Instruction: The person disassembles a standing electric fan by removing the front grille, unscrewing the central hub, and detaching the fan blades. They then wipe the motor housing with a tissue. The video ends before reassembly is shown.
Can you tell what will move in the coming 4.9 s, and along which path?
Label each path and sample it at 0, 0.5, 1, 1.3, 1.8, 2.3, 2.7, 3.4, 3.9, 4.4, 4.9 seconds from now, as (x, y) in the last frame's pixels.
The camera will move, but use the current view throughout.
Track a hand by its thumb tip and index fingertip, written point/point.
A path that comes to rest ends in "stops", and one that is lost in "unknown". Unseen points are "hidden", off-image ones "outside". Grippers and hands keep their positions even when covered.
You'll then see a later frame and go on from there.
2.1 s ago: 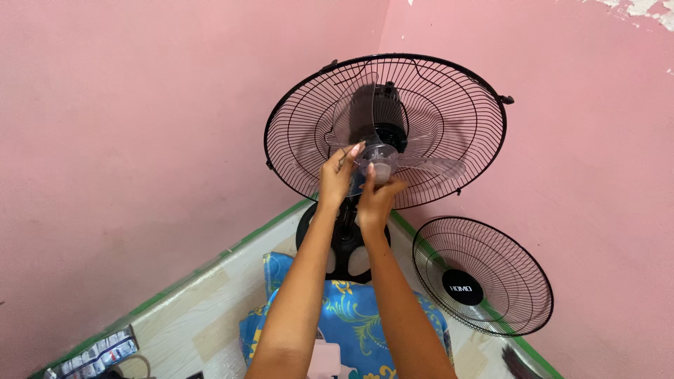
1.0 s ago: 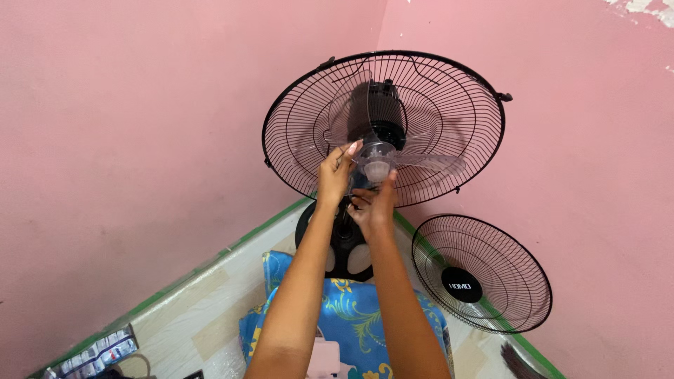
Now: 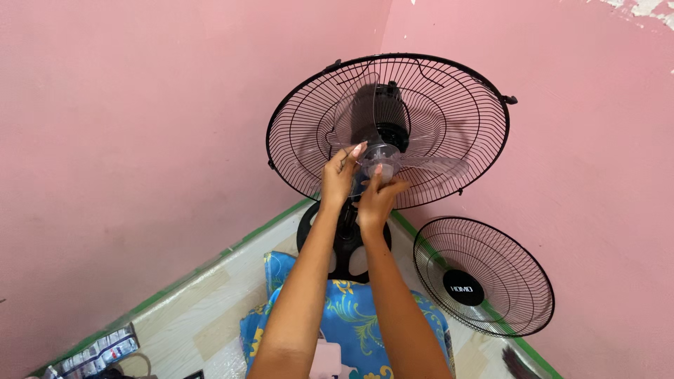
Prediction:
right hand: (379, 165)/(386, 176) (395, 170)/(376, 174) (389, 174)/(377, 171) (400, 185)/(372, 187) (364, 178)/(397, 175) (365, 172)/(395, 170) (367, 171)/(393, 175) (373, 167)/(385, 177) (383, 166)/(384, 180) (391, 169)/(371, 176) (393, 171)/(372, 173)

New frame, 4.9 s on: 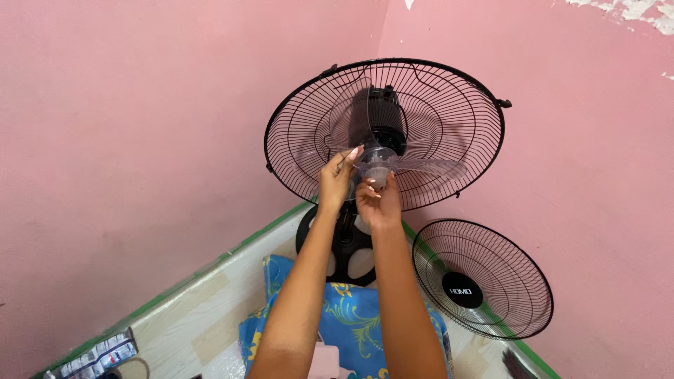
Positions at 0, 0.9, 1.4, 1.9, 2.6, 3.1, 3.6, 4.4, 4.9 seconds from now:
right hand: (391, 173)/(370, 175) (384, 178)/(375, 177) (374, 190)/(405, 181) (366, 178)/(394, 172) (377, 170)/(378, 183) (391, 172)/(371, 177) (394, 172)/(368, 180) (366, 174)/(389, 176) (392, 173)/(370, 173)

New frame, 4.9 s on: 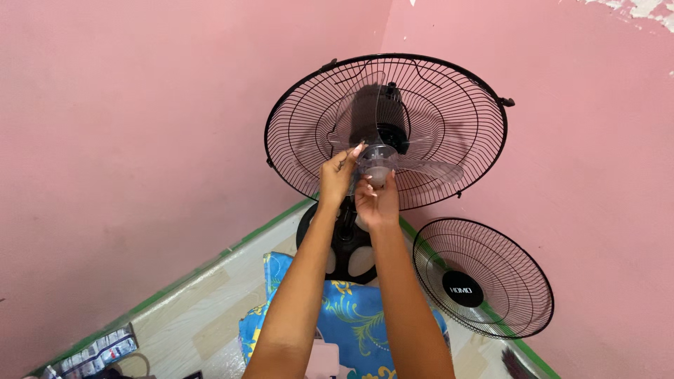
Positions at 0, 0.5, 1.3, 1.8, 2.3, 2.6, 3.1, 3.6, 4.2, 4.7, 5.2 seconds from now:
translucent white hub cap: (378, 177) (370, 182) (412, 223) (420, 233) (415, 269) (401, 299) (385, 336) (397, 329) (414, 340) (421, 353) (421, 353)
left hand: (358, 148)/(363, 144) (360, 148)/(363, 148) (354, 147)/(360, 144) (352, 154)/(351, 146) (363, 220)/(361, 207) (372, 271)/(373, 253) (378, 327)/(379, 310) (387, 336)/(389, 318) (396, 338)/(400, 322) (395, 332)/(400, 309) (376, 244)/(375, 223)
right hand: (393, 170)/(371, 171) (384, 179)/(361, 178) (430, 213)/(405, 226) (436, 220)/(412, 233) (426, 252)/(410, 260) (400, 297)/(399, 290) (372, 344)/(385, 318) (387, 334)/(399, 308) (401, 346)/(416, 317) (410, 321)/(417, 299) (403, 235)/(414, 215)

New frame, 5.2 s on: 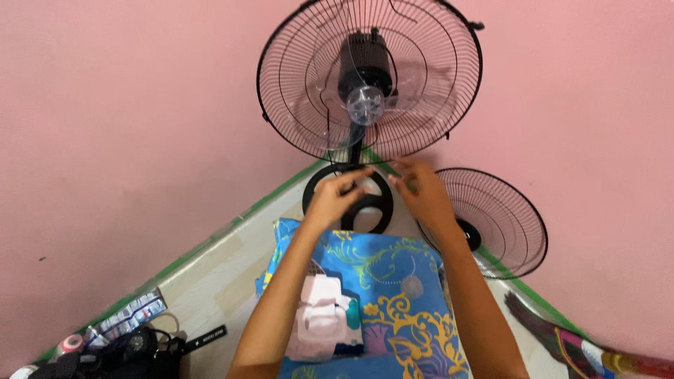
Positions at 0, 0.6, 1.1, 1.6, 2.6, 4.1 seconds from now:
left hand: (366, 191)/(365, 174) (333, 104)/(321, 88) (334, 82)/(336, 79) (373, 70)/(374, 65) (413, 87)/(408, 86) (366, 64)/(379, 47)
right hand: (391, 179)/(400, 160) (406, 114)/(410, 84) (406, 111)/(406, 106) (400, 127)/(400, 123) (347, 121)/(393, 107) (342, 123)/(380, 90)

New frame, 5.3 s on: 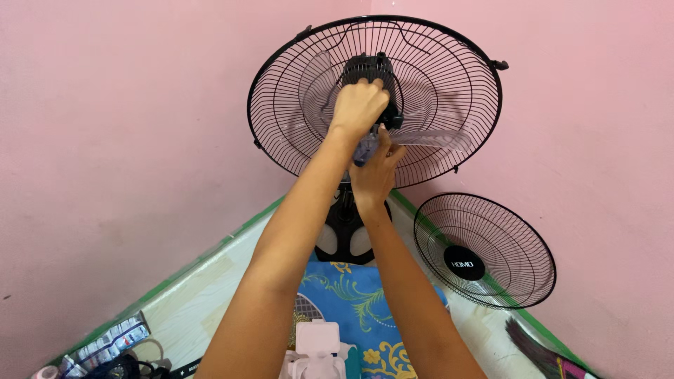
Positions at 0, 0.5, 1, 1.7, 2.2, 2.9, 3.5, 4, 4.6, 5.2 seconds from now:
clear plastic fan blades: (370, 145) (369, 149) (373, 161) (403, 187) (441, 202) (509, 231) (522, 270) (499, 270) (467, 274) (449, 272)
left hand: (371, 104)/(373, 101) (373, 101)/(374, 97) (393, 135)/(394, 114) (343, 158)/(347, 142) (375, 149)/(381, 139) (458, 167)/(464, 159) (477, 211)/(481, 203) (455, 220)/(458, 215) (432, 236)/(434, 221) (416, 245)/(412, 220)
right hand: (342, 155)/(384, 126) (343, 158)/(383, 128) (347, 172)/(388, 140) (380, 204)/(422, 166) (484, 223)/(562, 203) (614, 262)/(619, 257) (606, 317)/(608, 310) (566, 311)/(568, 304) (519, 306)/(520, 301) (497, 298)/(496, 292)

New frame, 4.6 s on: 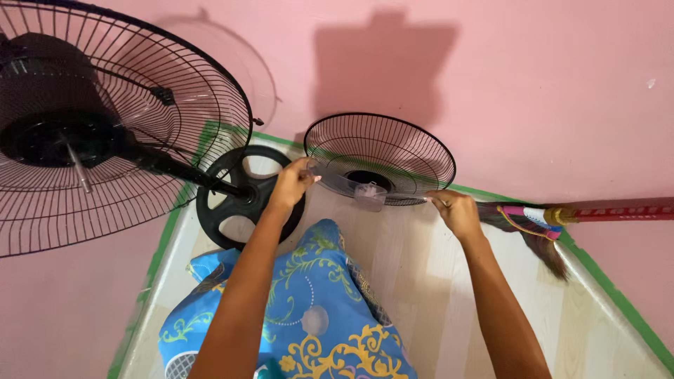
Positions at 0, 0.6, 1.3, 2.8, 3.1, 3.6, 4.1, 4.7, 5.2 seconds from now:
clear plastic fan blades: (370, 197) (363, 197) (363, 205) (366, 205) (368, 209) (367, 209) (369, 213) (369, 213) hidden
left hand: (318, 180)/(314, 162) (322, 189)/(305, 165) (328, 188)/(308, 169) (330, 183)/(318, 168) (335, 183)/(321, 168) (337, 185)/(325, 170) (341, 189)/(333, 170) (319, 225)/(316, 201) (246, 311)/(232, 277)
right hand: (430, 199)/(428, 193) (416, 196)/(412, 190) (412, 202)/(408, 197) (410, 203)/(414, 191) (384, 204)/(385, 190) (376, 202)/(379, 186) (377, 202)/(382, 185) (359, 208)/(364, 187) (297, 262)/(295, 238)

